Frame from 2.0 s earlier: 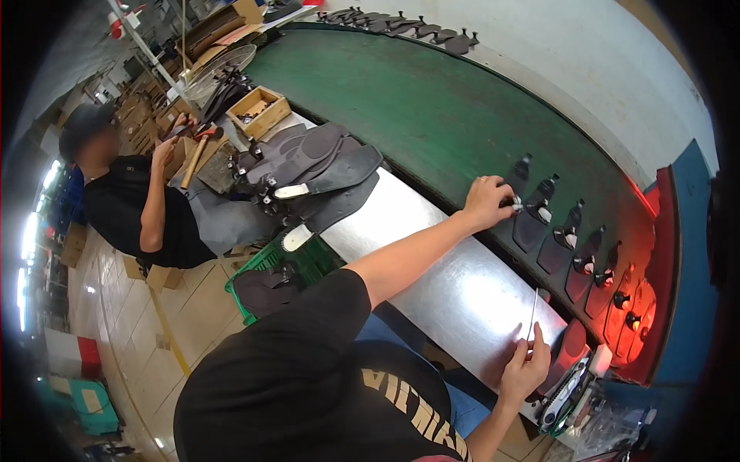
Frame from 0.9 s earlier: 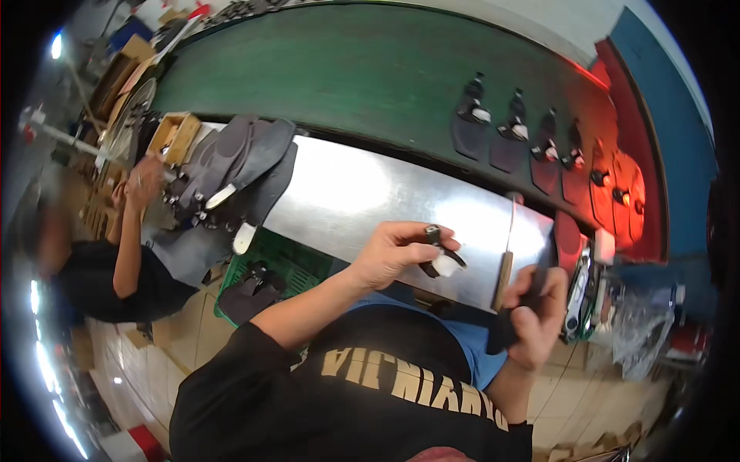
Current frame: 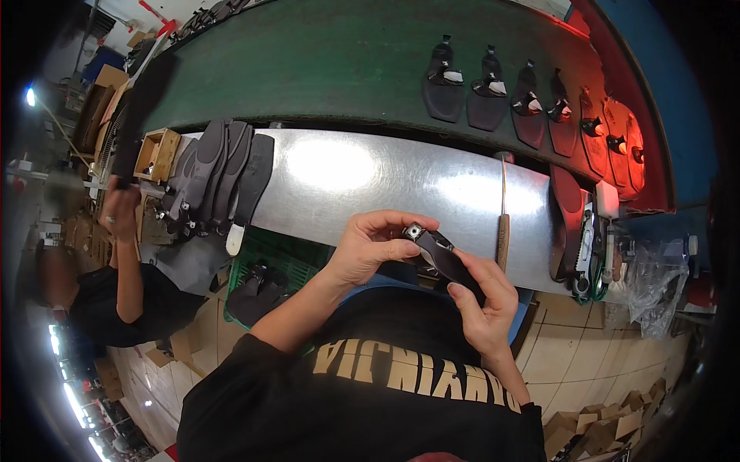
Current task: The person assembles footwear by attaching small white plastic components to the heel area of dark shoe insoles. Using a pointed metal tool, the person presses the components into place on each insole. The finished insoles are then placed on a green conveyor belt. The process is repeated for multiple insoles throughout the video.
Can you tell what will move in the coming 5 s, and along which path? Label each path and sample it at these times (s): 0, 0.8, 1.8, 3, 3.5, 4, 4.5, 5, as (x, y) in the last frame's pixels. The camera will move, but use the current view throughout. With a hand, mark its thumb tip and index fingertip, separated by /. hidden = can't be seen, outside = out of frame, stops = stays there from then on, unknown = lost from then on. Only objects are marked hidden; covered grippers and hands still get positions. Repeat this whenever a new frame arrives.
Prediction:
metal awl with wooden handle: (504, 217) (504, 217) (504, 217) (504, 217) (504, 217) (504, 217) (504, 217) (518, 202)
dark shoe sole: (456, 268) (455, 275) (461, 275) (459, 272) (463, 281) (460, 290) (430, 293) (437, 207)
black heel with white patch: (419, 243) (429, 259) (438, 255) (437, 248) (425, 260) (422, 269) (403, 272) (373, 237)
left hand: (413, 252)/(424, 224) (412, 267)/(427, 244) (419, 256)/(444, 231) (420, 252)/(442, 233) (415, 240)/(435, 243) (423, 260)/(436, 260) (419, 262)/(423, 264) (375, 218)/(388, 211)
right hand: (453, 286)/(459, 253) (454, 287)/(457, 255) (456, 275)/(454, 260) (439, 282)/(446, 271) (450, 275)/(458, 266) (443, 276)/(455, 278) (443, 274)/(446, 267) (514, 213)/(523, 187)

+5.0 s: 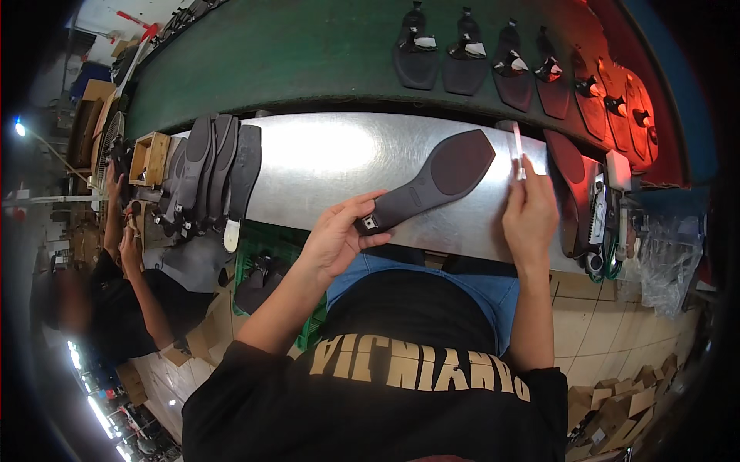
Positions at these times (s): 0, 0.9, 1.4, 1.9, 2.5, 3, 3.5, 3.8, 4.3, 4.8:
metal awl with wooden handle: (521, 173) (461, 231) (473, 236) (414, 271) (430, 245) (453, 236) (566, 216) (588, 223) (514, 179) hidden
dark shoe sole: (437, 182) (472, 187) (483, 206) (494, 201) (392, 148) (426, 141) (590, 151) (582, 176) (584, 188) (584, 188)
black heel with white patch: (369, 222) (408, 222) (403, 219) (396, 211) (411, 237) (418, 224) (548, 226) (573, 244) stops
dark shoe sole: (416, 58) (416, 58) (416, 58) (416, 58) (416, 58) (416, 58) (416, 58) (416, 58) (416, 58) (511, 212)
black heel with white patch: (419, 42) (419, 42) (419, 42) (419, 42) (419, 42) (419, 42) (419, 42) (419, 42) (397, 34) (469, 229)
left hand: (368, 202)/(383, 192) (405, 179)/(421, 195) (363, 168)/(422, 204) (360, 157)/(409, 200) (379, 163)/(416, 202) (385, 148)/(436, 188) (446, 102)/(457, 97) (394, 43)/(377, 29) (403, 45)/(395, 34) (455, 236)/(458, 211)
right hand: (518, 186)/(526, 157) (458, 243)/(448, 214) (470, 242)/(456, 228) (431, 275)/(423, 266) (435, 255)/(437, 255) (438, 258)/(443, 245) (548, 226)/(557, 219) (577, 247)/(587, 227) (511, 193)/(513, 166) (531, 212)/(536, 176)

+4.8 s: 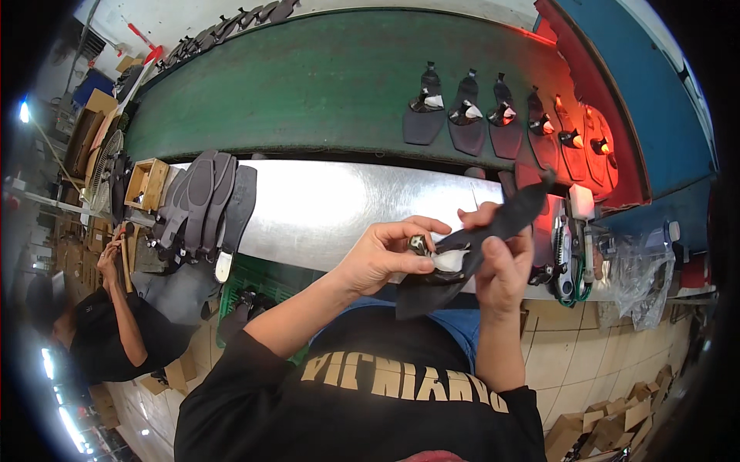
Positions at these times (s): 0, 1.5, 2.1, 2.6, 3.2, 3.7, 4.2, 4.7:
dark shoe sole: (476, 246) (446, 280) (447, 291) (442, 296) (448, 289) (445, 287) (441, 293) (445, 283)
black heel with white patch: (437, 258) (416, 258) (423, 273) (425, 282) (428, 269) (425, 270) (424, 265) (427, 259)
left hand: (428, 268)/(431, 246) (408, 270)/(418, 244) (403, 280)/(421, 256) (393, 288)/(422, 270) (408, 272)/(431, 248) (408, 276)/(430, 252) (411, 272)/(431, 250) (420, 265)/(431, 243)
right hand: (491, 243)/(496, 214) (443, 296)/(452, 267) (442, 297)/(446, 267) (440, 298)/(443, 272) (441, 287)/(440, 274) (432, 295)/(432, 283) stops

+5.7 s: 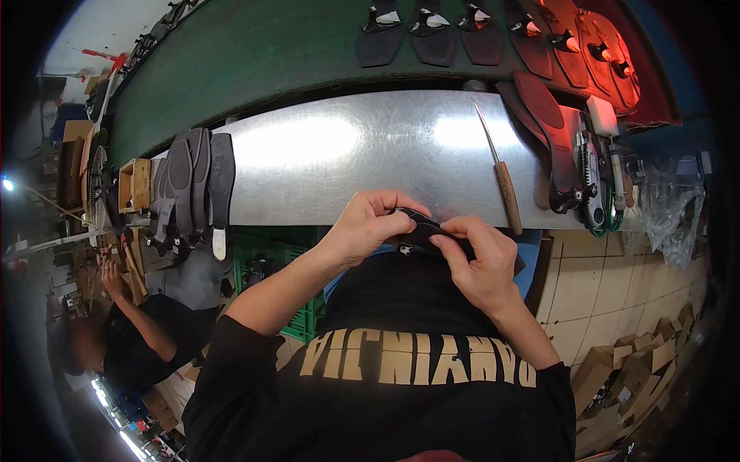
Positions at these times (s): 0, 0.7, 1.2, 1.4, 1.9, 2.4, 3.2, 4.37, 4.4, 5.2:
metal awl with wooden handle: (499, 164) (499, 164) (520, 157) (425, 218) (436, 199) (418, 221) (414, 227) (407, 226) (407, 226) (425, 177)
dark shoe sole: (457, 245) (421, 223) (404, 138) (437, 131) (464, 141) (462, 184) (457, 194) (383, 114) (384, 113) (420, 126)
black heel with white patch: (410, 232) (346, 225) (351, 192) (380, 200) (395, 211) (389, 200) (375, 193) (391, 214) (391, 214) (426, 191)
left hand: (410, 223)/(423, 217) (357, 200)/(362, 186) (343, 171)/(363, 162) (371, 167)/(392, 170) (395, 172)/(406, 184) (341, 151)/(395, 179) (308, 150)/(386, 180) (344, 141)/(394, 169) (344, 141)/(395, 169) (369, 131)/(446, 145)
right hand: (439, 236)/(449, 228) (470, 194)/(469, 182) (507, 176)/(502, 146) (438, 228)/(431, 184) (440, 218)/(430, 192) (424, 228)/(414, 201) (424, 240)/(418, 227) (414, 237)/(421, 238) (414, 239)/(421, 240) (424, 203)/(428, 180)

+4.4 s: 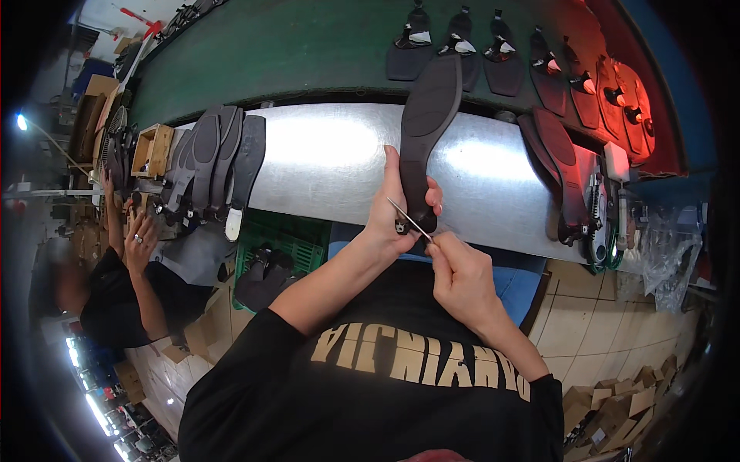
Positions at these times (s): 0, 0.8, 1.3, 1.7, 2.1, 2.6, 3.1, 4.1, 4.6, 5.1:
metal awl with wooden handle: (428, 236) (454, 192) (605, 215) (538, 189) (510, 173) (524, 194) stops
dark shoe sole: (425, 127) (455, 145) (583, 185) (576, 173) stops
black heel with white patch: (412, 223) (449, 206) (591, 248) (582, 239) stops
dark shoe sole: (408, 52) (408, 52) (408, 52) (408, 52) (408, 52) (514, 226) (479, 234) (472, 238) (466, 251) (466, 257)
black heel with white patch: (413, 37) (413, 37) (413, 37) (409, 50) (391, 35) (439, 194) (435, 207) (438, 212) (440, 230) (445, 237)
left hand: (382, 146)/(426, 181) (409, 140)/(475, 166) (402, 55)/(399, 49) (408, 54)/(395, 45) (400, 41)/(389, 31) (435, 195)/(448, 180) (427, 212)/(434, 184) (429, 225)/(438, 196) (419, 238)/(441, 213) (419, 236)/(450, 220)
right hand: (433, 249)/(439, 251) (451, 215)/(459, 195) (604, 223)/(606, 208) (544, 211)/(540, 187) (514, 188)/(516, 163) (559, 209)/(545, 175) (474, 255)/(490, 210) (473, 255)/(477, 217) (469, 258)/(472, 223) (465, 259)/(467, 223)

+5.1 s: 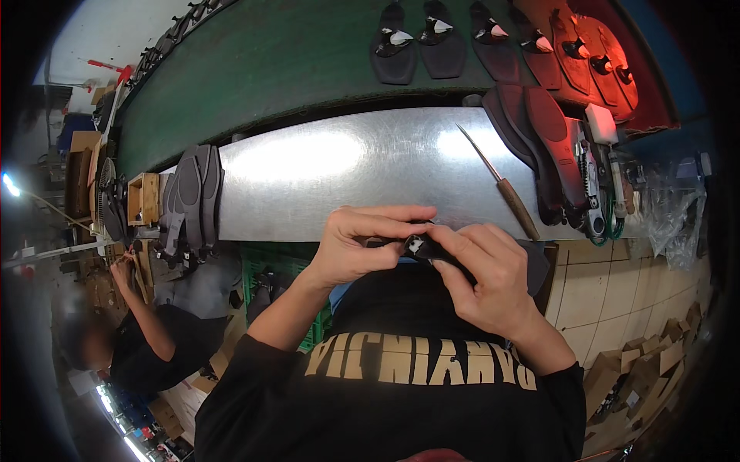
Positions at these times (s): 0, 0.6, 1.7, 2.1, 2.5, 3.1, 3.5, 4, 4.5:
metal awl with wooden handle: (502, 182) (502, 182) (502, 182) (502, 182) (502, 182) (502, 182) (499, 182) (411, 239) (430, 218)
dark shoe sole: (453, 255) (459, 244) (454, 246) (467, 245) (473, 251) (444, 269) (385, 133) (422, 151) (439, 154)
black heel with white patch: (419, 246) (423, 226) (418, 225) (412, 240) (414, 250) (400, 256) (318, 215) (374, 223) (390, 230)
right hand: (445, 263)/(438, 228) (446, 246)/(442, 236) (431, 260)/(437, 248) (440, 249)/(447, 236) (440, 246)/(448, 245) (432, 256)/(437, 250) (511, 157)/(510, 130) (426, 246)/(418, 202) (434, 232)/(424, 207)

